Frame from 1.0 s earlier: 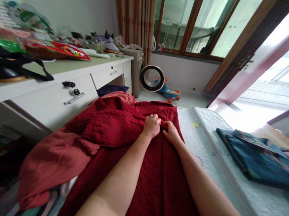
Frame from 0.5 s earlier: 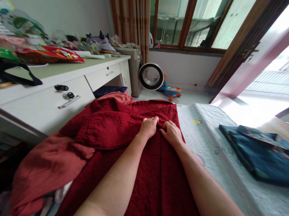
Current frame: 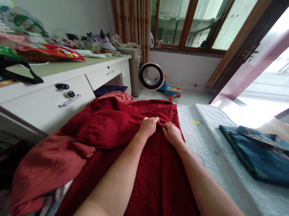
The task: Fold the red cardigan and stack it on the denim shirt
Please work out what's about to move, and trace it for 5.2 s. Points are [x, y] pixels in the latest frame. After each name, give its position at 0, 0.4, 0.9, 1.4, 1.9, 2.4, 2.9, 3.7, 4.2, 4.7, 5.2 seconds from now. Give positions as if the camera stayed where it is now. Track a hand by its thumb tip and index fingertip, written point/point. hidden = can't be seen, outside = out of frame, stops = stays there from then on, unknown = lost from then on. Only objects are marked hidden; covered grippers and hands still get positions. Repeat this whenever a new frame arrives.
left hand: [155, 122]/[158, 123] [156, 126]/[157, 125] [159, 127]/[158, 129] [157, 125]/[158, 125] [159, 127]/[158, 129] [159, 127]/[157, 131] [157, 128]/[157, 128] [158, 124]/[155, 125] [150, 125]/[150, 118] [154, 125]/[157, 122] [150, 127]/[155, 127]
right hand: [163, 128]/[163, 130] [164, 129]/[163, 127] [163, 127]/[161, 129] [164, 127]/[162, 126] [163, 127]/[161, 127] [161, 128]/[159, 127] [162, 127]/[160, 127] [160, 128]/[158, 129] [160, 130]/[159, 131] [160, 129]/[157, 128] [165, 124]/[163, 123]

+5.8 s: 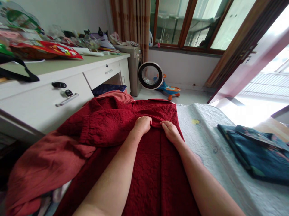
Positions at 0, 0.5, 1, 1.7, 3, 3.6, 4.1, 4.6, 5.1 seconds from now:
left hand: [148, 123]/[152, 125] [145, 119]/[148, 120] [155, 123]/[159, 123] [157, 123]/[158, 124] [160, 126]/[159, 122] [160, 127]/[158, 124] [163, 132]/[158, 124] stops
right hand: [162, 124]/[159, 125] [160, 129]/[157, 126] [166, 129]/[159, 124] [165, 127]/[160, 126] [162, 130]/[159, 126] [160, 134]/[159, 126] [159, 136]/[158, 126] [156, 139]/[158, 125] [156, 142]/[158, 125]

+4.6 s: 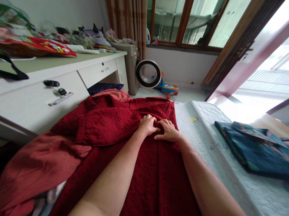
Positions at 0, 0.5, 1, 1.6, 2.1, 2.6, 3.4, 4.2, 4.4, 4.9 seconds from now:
right hand: [154, 138]/[155, 124] [154, 140]/[156, 123] [160, 123]/[158, 123] [160, 126]/[163, 118] [161, 126]/[166, 117] [168, 112]/[166, 107] [169, 107]/[167, 105] [165, 106]/[170, 101] [172, 104]/[173, 100] [164, 117]/[166, 112]

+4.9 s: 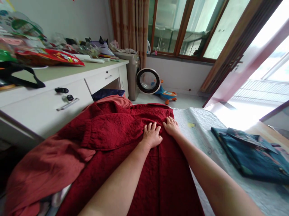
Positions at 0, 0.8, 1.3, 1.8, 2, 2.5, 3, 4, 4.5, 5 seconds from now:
dark red cardigan: [131, 143] [130, 148] [129, 166] [129, 169] [131, 171] [127, 175] [131, 174] [134, 173] stops
left hand: [160, 137]/[160, 127] [161, 135]/[161, 128] [129, 144]/[132, 135] [105, 138]/[109, 128] [116, 146]/[123, 137] [156, 178]/[172, 163] [167, 211]/[181, 200] outside outside outside
right hand: [164, 122]/[166, 118] [161, 178]/[163, 158] [162, 177]/[163, 158] [163, 177]/[164, 159] [163, 177]/[164, 159] [178, 169]/[171, 159] [180, 173]/[177, 161] [197, 163]/[192, 161] [197, 162]/[192, 160] [194, 163]/[189, 161]

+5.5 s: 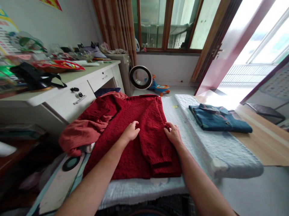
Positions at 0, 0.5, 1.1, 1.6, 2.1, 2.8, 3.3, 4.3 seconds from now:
dark red cardigan: [135, 140] [138, 134] [140, 129] [141, 128] [141, 127] [141, 127] [141, 127] [133, 122]
left hand: [139, 129]/[140, 124] [142, 117]/[144, 115] [149, 114]/[149, 112] [146, 111]/[146, 111] [146, 111]/[147, 113] [141, 113]/[142, 112] [144, 112]/[145, 112] [147, 112]/[147, 108]
right hand: [165, 128]/[164, 125] [166, 128]/[164, 125] [166, 130]/[163, 127] [160, 108]/[160, 107] [159, 108]/[159, 107] [160, 109]/[160, 106] [160, 107]/[160, 105] [158, 109]/[156, 105]

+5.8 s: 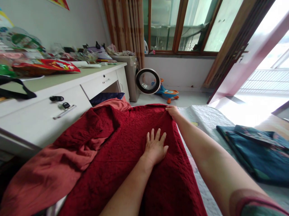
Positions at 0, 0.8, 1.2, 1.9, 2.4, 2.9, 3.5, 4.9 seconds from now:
right hand: [165, 109]/[164, 110] [158, 119]/[161, 113] [158, 116]/[162, 110] [163, 112]/[165, 109] [162, 113]/[167, 109] [168, 112]/[168, 108] [158, 126]/[156, 122] [160, 126]/[157, 124]

